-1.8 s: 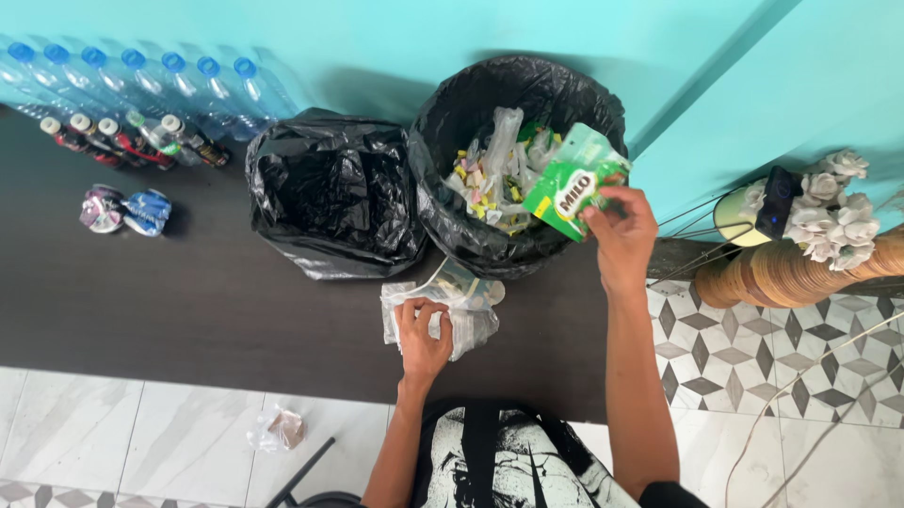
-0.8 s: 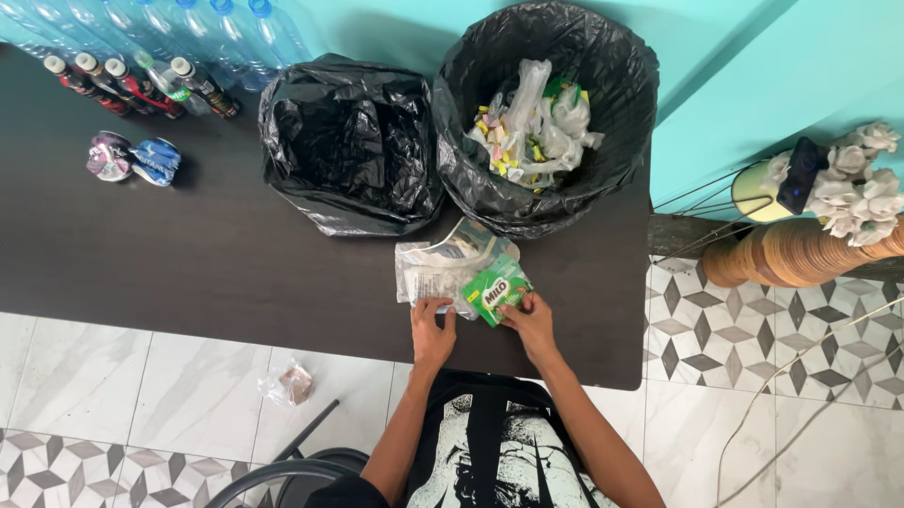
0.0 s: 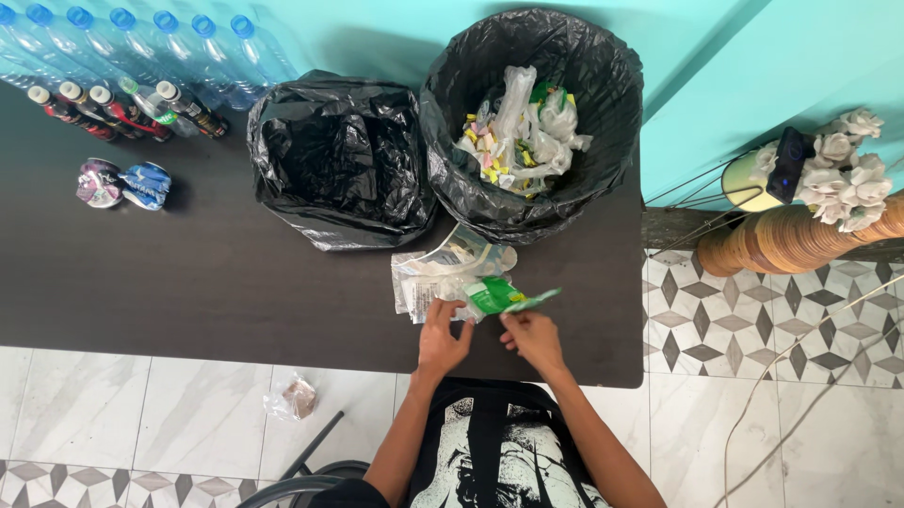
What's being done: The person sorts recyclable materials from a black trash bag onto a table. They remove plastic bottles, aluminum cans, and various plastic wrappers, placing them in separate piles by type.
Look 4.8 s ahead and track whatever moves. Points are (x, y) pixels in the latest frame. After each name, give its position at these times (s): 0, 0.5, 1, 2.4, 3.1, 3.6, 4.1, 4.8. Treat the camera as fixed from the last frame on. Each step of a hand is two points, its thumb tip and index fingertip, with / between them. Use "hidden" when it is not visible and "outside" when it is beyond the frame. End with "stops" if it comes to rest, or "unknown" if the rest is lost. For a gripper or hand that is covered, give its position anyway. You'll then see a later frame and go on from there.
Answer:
green Milo pouch: (504, 298) (554, 295) (537, 292) (527, 282) stops
crumpled clear plastic bag: (552, 135) (552, 135) (552, 135) (565, 115) (582, 114) (568, 233) (507, 295) (455, 296)
left hand: (470, 320)/(463, 306) (498, 325)/(499, 307) (491, 318)/(490, 315) (481, 263)/(479, 262) (526, 251)/(479, 201) (517, 278)/(513, 253) (491, 305)/(488, 296) (439, 300)/(434, 294)
right hand: (504, 316)/(508, 325) (550, 297)/(558, 303) (555, 305)/(552, 305) (551, 168)/(546, 138) (598, 140)/(605, 121) (595, 240)/(601, 226) (523, 308)/(527, 286) (480, 317)/(485, 297)

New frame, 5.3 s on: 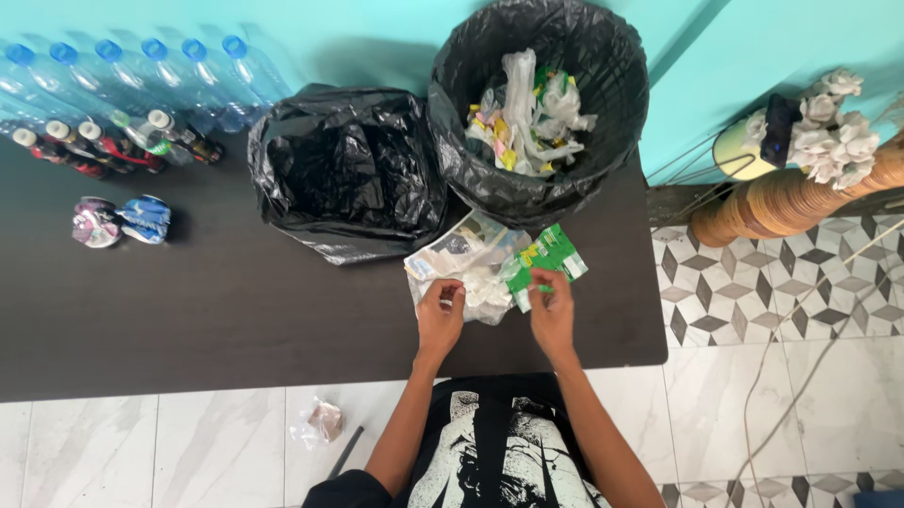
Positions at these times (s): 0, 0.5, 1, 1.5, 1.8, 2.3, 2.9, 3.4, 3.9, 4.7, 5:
long white plastic bag: (520, 102) (520, 102) (519, 102) (536, 73) (542, 83) (458, 230) (438, 279) (486, 284) (492, 293) (480, 287) (478, 310)
left hand: (462, 289)/(460, 286) (485, 240)/(482, 220) (513, 248)/(506, 213) (506, 267)/(502, 240) (501, 245)/(491, 224) (484, 234)/(492, 239) (422, 256)/(432, 268) (466, 291)/(468, 277) (481, 326)/(474, 294) (469, 304)/(461, 309) (477, 316)/(472, 316)
right hand: (531, 286)/(533, 273) (540, 170)/(543, 155) (523, 167)/(525, 162) (542, 148)/(544, 128) (557, 176)/(569, 166) (503, 296)/(499, 266) (493, 308)/(489, 289) (493, 298)/(493, 290) (491, 292)/(489, 278) (486, 297)/(498, 266) (480, 323)/(479, 300)

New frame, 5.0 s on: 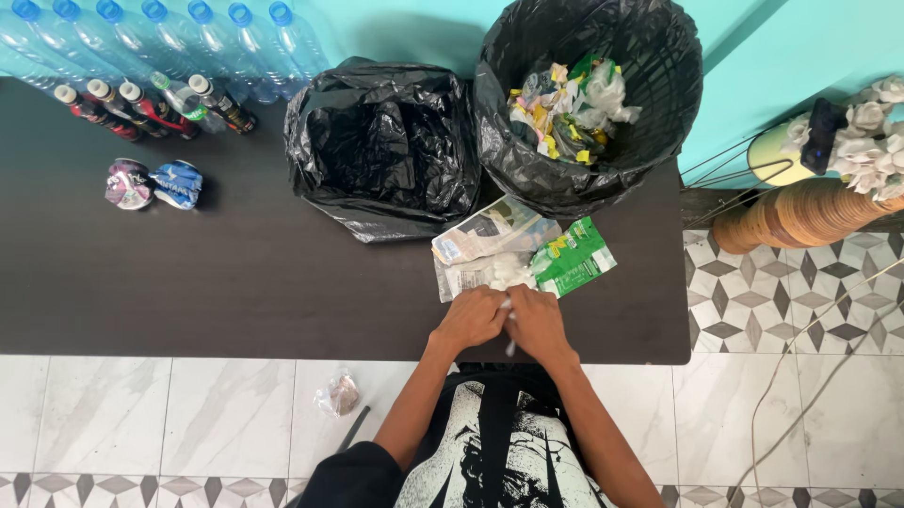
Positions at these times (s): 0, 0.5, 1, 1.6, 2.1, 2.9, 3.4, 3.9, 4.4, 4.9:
long white plastic bag: (507, 303) (514, 295) (506, 268) (501, 274) (512, 275) (526, 250) (559, 213) stops
small white plastic wad: (606, 95) (606, 95) (606, 95) (606, 95) (606, 95) (606, 95) (606, 95) (606, 95) (608, 97) (639, 68)
left hand: (505, 309)/(499, 308) (495, 302)/(502, 296) (492, 283)/(493, 269) (485, 282)/(472, 253) (498, 278)/(483, 252) (504, 268)/(494, 251) (496, 241)/(494, 237) (541, 203)/(541, 199) (577, 199)/(579, 186) (581, 203)/(580, 192)
right hand: (507, 316)/(508, 293) (501, 314)/(509, 305) (520, 277)/(529, 262) (516, 289)/(529, 279) (538, 284)/(544, 270) (557, 263)/(567, 252) (644, 193)/(654, 189) (613, 115)/(620, 101) (610, 124)/(608, 99) (629, 101)/(655, 69)

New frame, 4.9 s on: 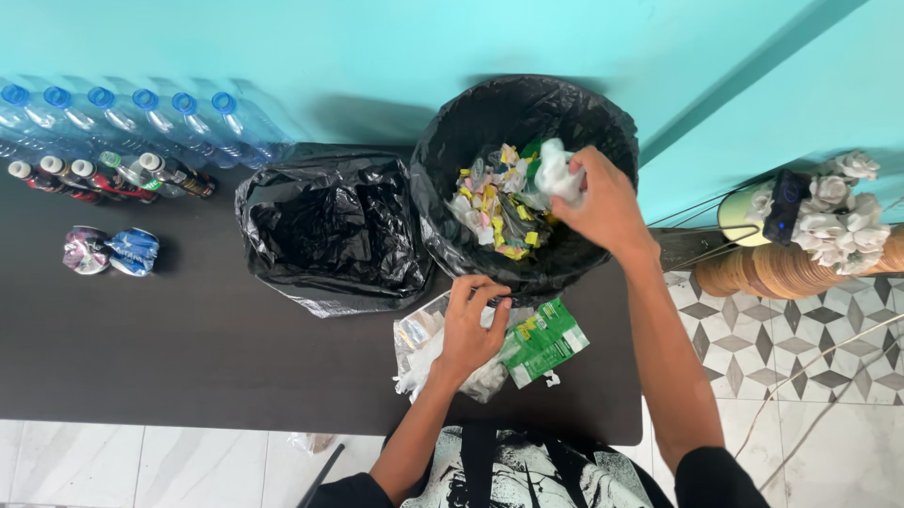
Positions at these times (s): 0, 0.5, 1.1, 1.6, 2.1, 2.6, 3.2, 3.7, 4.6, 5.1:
green Milo pouch: (542, 341) (542, 341) (542, 341) (542, 341) (541, 368) stops
small white plastic wad: (558, 172) (534, 312) (517, 349) (521, 341) (531, 355) (531, 372) stops
twisted white plastic piece: (470, 216) (470, 216) (470, 216) (470, 216) (470, 216) (470, 216) (470, 216) (464, 202) (523, 181) (587, 280)
left hand: (507, 300)/(505, 290) (517, 327)/(507, 286) (500, 341)/(496, 323) (496, 326)/(478, 301) (506, 348)/(492, 319) (481, 326)/(477, 325) (495, 315)/(493, 289) (530, 335)/(526, 295) (536, 337)/(517, 286) (526, 324)/(506, 271)
right hand: (553, 199)/(576, 171) (552, 332)/(542, 304) (529, 358)/(534, 337) (535, 352)/(541, 334) (548, 345)/(552, 332) (568, 316)/(576, 307) (474, 215)/(471, 212) (483, 232)/(465, 213) (550, 194)/(541, 174) (600, 271)/(609, 272)

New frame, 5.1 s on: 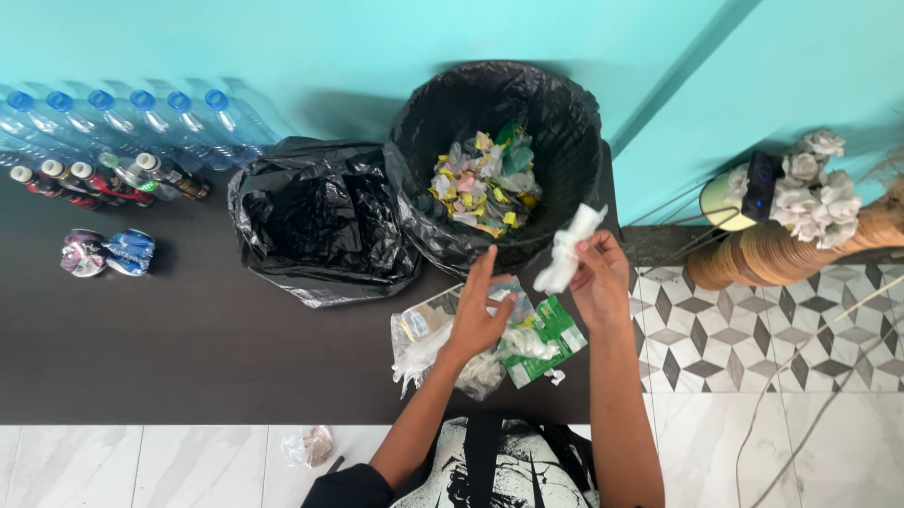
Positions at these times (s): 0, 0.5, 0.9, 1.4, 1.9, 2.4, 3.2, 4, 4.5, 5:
twisted white plastic piece: (569, 248) (544, 297) (532, 290) (526, 295) stops
clear wrapper with blue logos: hidden hidden hidden hidden hidden (460, 183) (480, 252) (512, 317) (493, 335) (479, 333)
left hand: (513, 297)/(491, 245) (498, 303)/(486, 263) (503, 307)/(505, 295) (467, 279)/(466, 280) (489, 275)/(474, 242) (490, 284)/(470, 248) (469, 286)/(448, 237) (503, 317)/(504, 308) (479, 331)/(482, 324) (460, 328)/(463, 320)
right hand: (582, 240)/(590, 241) (547, 294)/(551, 291) (543, 293)/(542, 282) (570, 249)/(574, 244) (459, 203)/(452, 173) (455, 182)/(453, 163) (509, 285)/(520, 280) (518, 324)/(523, 310) (516, 333)/(522, 323) (497, 342)/(496, 340)

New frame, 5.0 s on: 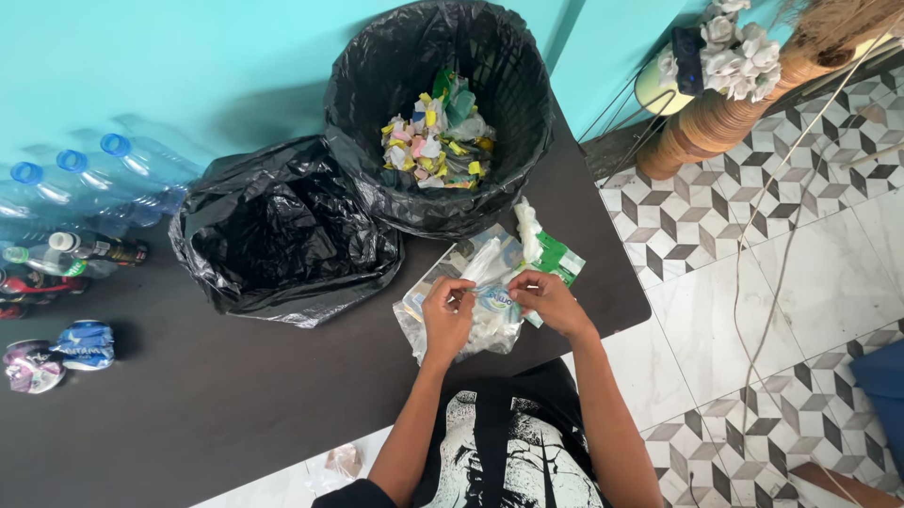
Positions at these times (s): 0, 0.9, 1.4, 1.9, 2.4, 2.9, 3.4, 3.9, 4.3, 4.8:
green Milo pouch: (554, 268) (549, 282) (552, 279) (547, 291) stops
clear wrapper with blue logos: (494, 291) (529, 268) stops
round bin with black liner: (439, 119) (439, 119) (439, 119) (439, 119) (439, 119) (448, 127) (446, 122) (460, 142) (463, 149) (448, 137)
crumpled green wrapper: (453, 96) (453, 96) (453, 96) (453, 96) (453, 96) (453, 96) (453, 96) (453, 96) (462, 117) (452, 97)
left hand: (472, 294)/(472, 285) (467, 279)/(463, 273) (465, 276)/(462, 272) (467, 271)/(462, 266) (428, 224)/(408, 222) (445, 203)/(434, 212) (453, 221)/(428, 220) (477, 255)/(442, 243) (484, 263)/(448, 249) (469, 237)/(436, 229)
right hand: (511, 295)/(509, 293) (557, 273)/(553, 273) (574, 268)/(569, 269) (596, 264)/(593, 261) (581, 271)/(581, 250) (542, 194)/(546, 186) (491, 201)/(497, 179) (478, 175)/(479, 133) (467, 151)/(470, 118) (468, 142)/(463, 112)

